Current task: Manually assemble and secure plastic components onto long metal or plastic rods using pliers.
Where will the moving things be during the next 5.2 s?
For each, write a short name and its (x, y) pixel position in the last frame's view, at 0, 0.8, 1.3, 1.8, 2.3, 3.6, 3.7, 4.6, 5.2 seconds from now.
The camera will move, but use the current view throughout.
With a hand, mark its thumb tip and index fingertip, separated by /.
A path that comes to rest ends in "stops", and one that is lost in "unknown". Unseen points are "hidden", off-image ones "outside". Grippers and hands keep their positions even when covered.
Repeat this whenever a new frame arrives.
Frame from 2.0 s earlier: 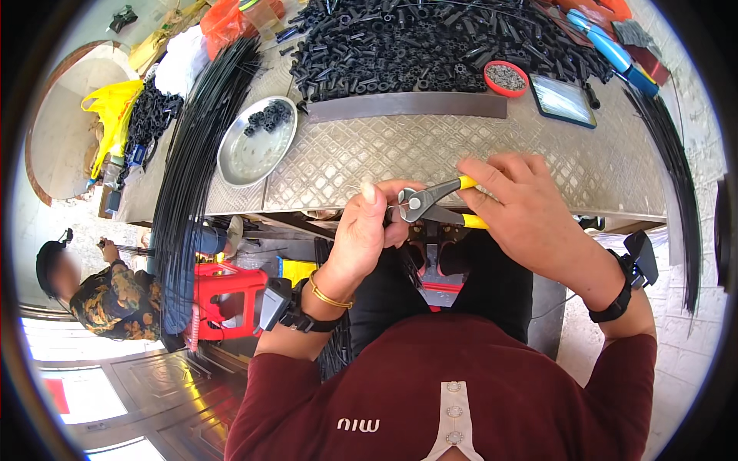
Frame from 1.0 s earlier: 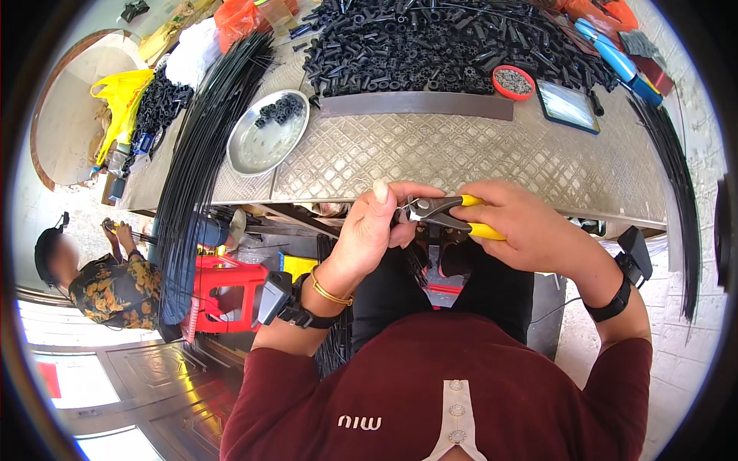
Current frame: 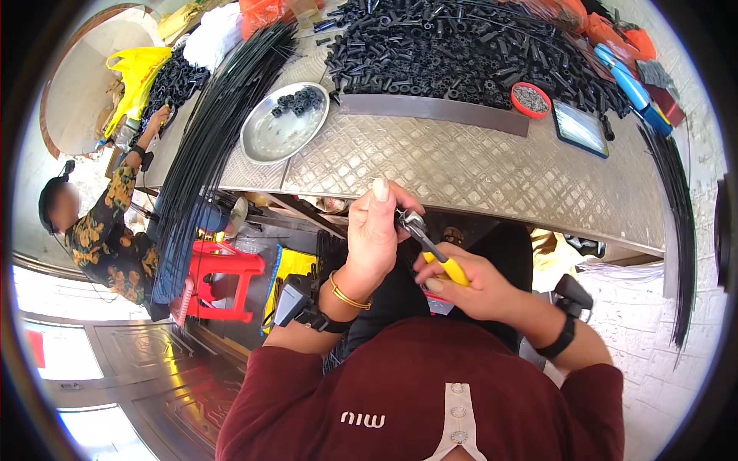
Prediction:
yellow-handled pliers: (434, 250) (451, 269) (464, 269) (462, 266) (461, 287) (483, 256) (505, 226) (520, 92) (525, 92)
black rod bundle with plastic hub: (400, 225) (391, 246) (398, 244) (408, 235) (412, 234) (404, 219) (398, 208) (402, 221) (414, 220)
left hand: (375, 184)/(414, 209) (438, 283)/(423, 248) (442, 278)/(429, 240) (388, 231)/(442, 218) (416, 241)/(446, 239) (437, 253)/(441, 210) (425, 237)/(426, 199) (390, 218)/(421, 232) (405, 209)/(427, 231)
right hand: (429, 289)/(421, 284) (483, 293)/(460, 241) (504, 321)/(466, 286) (489, 301)/(468, 252) (492, 296)/(490, 323) (501, 281)/(490, 278) (516, 261)/(499, 243) (541, 112)/(538, 102) (547, 114)/(544, 104)

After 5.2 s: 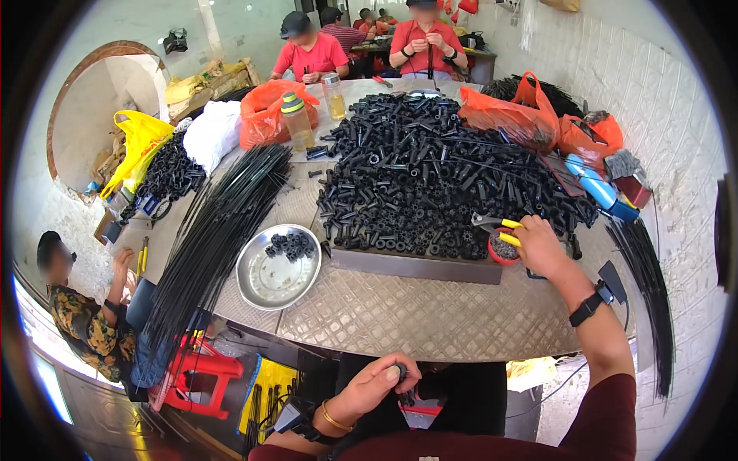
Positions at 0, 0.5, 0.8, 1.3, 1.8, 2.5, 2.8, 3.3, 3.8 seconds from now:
yellow-handled pliers: (502, 229) (533, 226) (509, 282) (448, 331) (450, 372) (485, 308) (488, 308) (455, 327) (454, 329)
black rod bundle with plastic hub: (401, 377) (404, 376) (421, 391) (417, 388) (424, 380) (424, 386) stops
left hand: (395, 372)/(412, 381) (392, 360)/(415, 360) (427, 374)/(449, 336) (411, 357)/(444, 342) (415, 349)/(458, 342) (407, 356)/(454, 346) (416, 366)/(451, 353) (412, 359)/(433, 332) (416, 365)/(435, 337)
right hand: (521, 247)/(519, 238) (530, 237)/(523, 237) (507, 306)/(494, 303) (451, 342)/(457, 336) (463, 358)/(464, 355) (452, 344)/(459, 332) (459, 340)/(459, 333) (438, 355)/(430, 363) (439, 359)/(427, 367)

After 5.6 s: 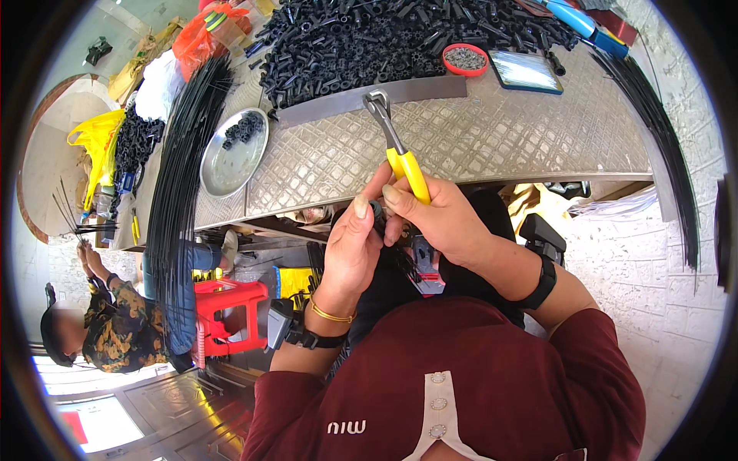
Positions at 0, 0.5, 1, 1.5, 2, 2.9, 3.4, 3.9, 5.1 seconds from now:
yellow-handled pliers: (399, 153) (396, 155) (373, 167) (408, 214) (398, 211) (423, 230) (434, 216) (478, 121) (488, 127)
black rod bundle with plastic hub: (387, 230) (387, 232) (382, 230) (355, 230) (352, 236) (386, 262) (390, 256) (161, 344) hidden
left hand: (357, 205)/(389, 172) (358, 202)/(386, 172) (356, 189)/(387, 166) (329, 192)/(372, 181) (328, 201)/(368, 187) (356, 209)/(393, 212) (362, 198)/(400, 197) (81, 368)/(83, 340) (326, 167)/(331, 157)
right hand: (389, 192)/(386, 210) (384, 196)/(373, 197) (378, 216)/(380, 188) (450, 229)/(453, 219) (445, 216)/(435, 191) (452, 250)/(448, 230) (470, 231)/(468, 213) (504, 119)/(496, 99) (665, 153)/(665, 153)

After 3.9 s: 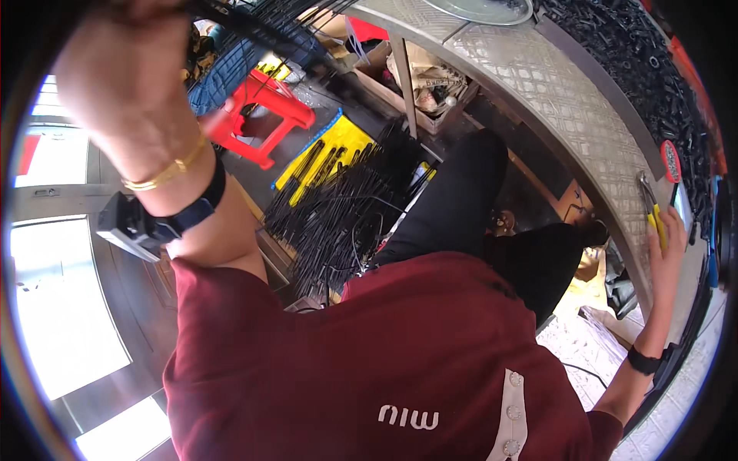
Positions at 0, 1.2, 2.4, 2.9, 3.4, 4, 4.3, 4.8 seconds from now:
bunch of thin black rods: hidden hidden (691, 329) hidden hidden hidden hidden (652, 112)
right hand: (657, 230)/(666, 215) (667, 372)/(667, 372) (683, 364)/(685, 367) unknown

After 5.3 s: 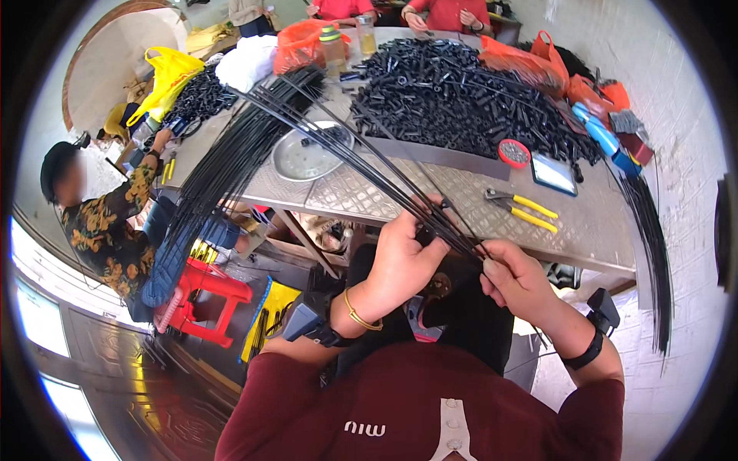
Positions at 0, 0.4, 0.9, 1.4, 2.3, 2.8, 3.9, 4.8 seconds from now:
bunch of thin black rods: (415, 207) (455, 244) (472, 271) (474, 278) (465, 270) (483, 295) (472, 310) (478, 186)
left hand: (442, 232)/(443, 199) (475, 253)/(480, 230) (473, 269)/(476, 257) (461, 247)/(485, 249) (465, 263)/(474, 257) (484, 273)/(495, 267) (486, 285)/(498, 271) (471, 235)/(480, 234)
right hand: (488, 265)/(476, 252) (491, 302)/(475, 296) (482, 300)/(471, 307) (479, 305)/(463, 317) (668, 257)/(669, 256) (558, 355)/(561, 349) (523, 272)/(466, 298) (494, 93)/(479, 105)

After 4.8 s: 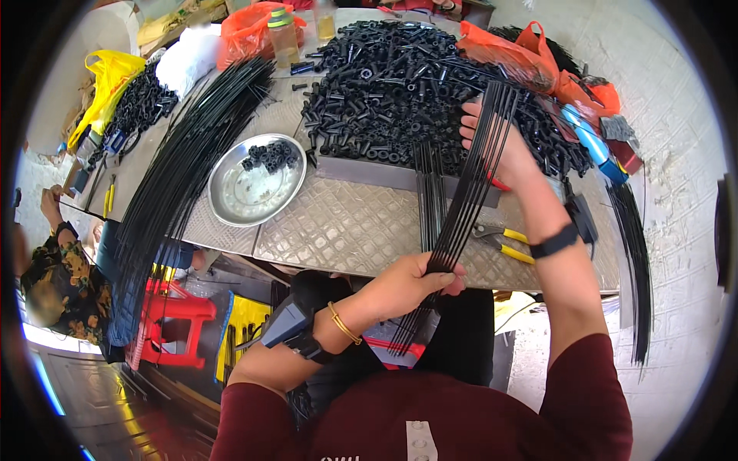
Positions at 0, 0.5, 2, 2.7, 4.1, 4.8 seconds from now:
bunch of thin black rods: (459, 219) (469, 236) (437, 264) (464, 265) (494, 244) (477, 228)
left hand: (450, 278)/(460, 274) (453, 283)/(464, 272) (416, 349)/(438, 250) (468, 331)/(498, 300) (475, 340)/(490, 301) (467, 258)/(476, 227)
right hand: (482, 101)/(458, 111) (479, 221)/(464, 218) (427, 322)/(415, 308) (465, 172)/(450, 159) (535, 192)/(536, 187) (553, 185)/(552, 180)

